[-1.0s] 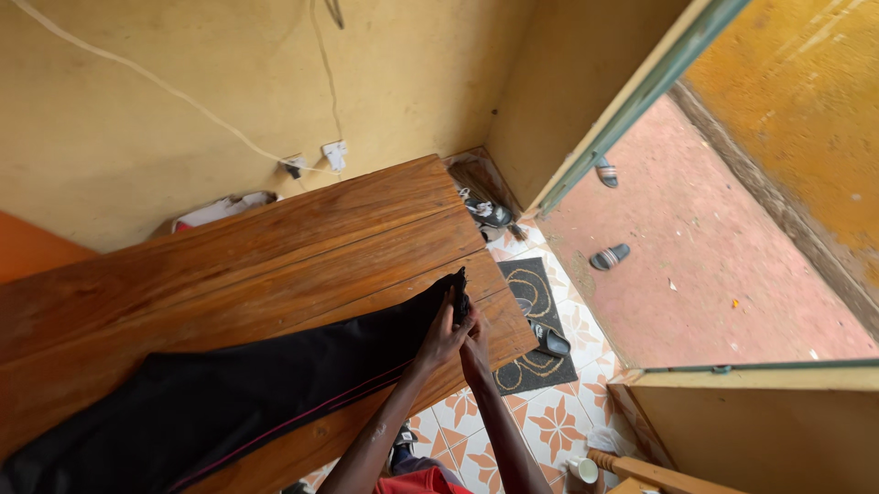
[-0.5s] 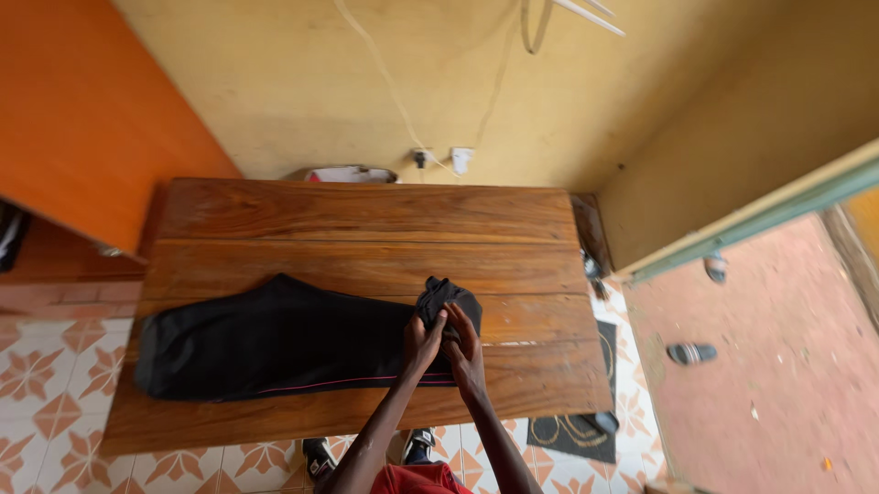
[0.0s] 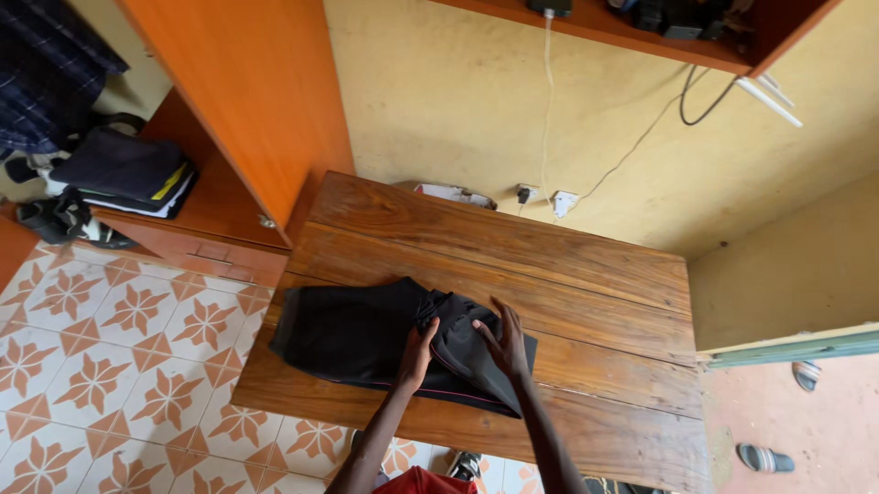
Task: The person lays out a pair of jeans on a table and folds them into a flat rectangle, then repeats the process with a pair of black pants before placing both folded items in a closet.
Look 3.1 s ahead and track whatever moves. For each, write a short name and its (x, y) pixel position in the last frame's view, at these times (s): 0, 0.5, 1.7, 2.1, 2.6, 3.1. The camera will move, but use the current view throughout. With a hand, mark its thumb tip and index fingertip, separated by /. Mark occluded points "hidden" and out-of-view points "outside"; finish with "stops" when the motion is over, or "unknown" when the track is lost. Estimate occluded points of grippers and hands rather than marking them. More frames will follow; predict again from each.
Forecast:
black pants with pink stripe: (398, 343) (378, 342) (371, 342) (379, 341) stops
left hand: (433, 323)/(433, 322) (348, 323)/(343, 296) (323, 296)/(304, 277) (404, 287)/(402, 263) (406, 295)/(407, 285) (407, 331)/(407, 309)
right hand: (477, 325)/(494, 301) (420, 335)/(437, 321) (409, 319)/(413, 304) (411, 318)/(415, 307) (426, 324)/(429, 317) (430, 327)/(427, 319)

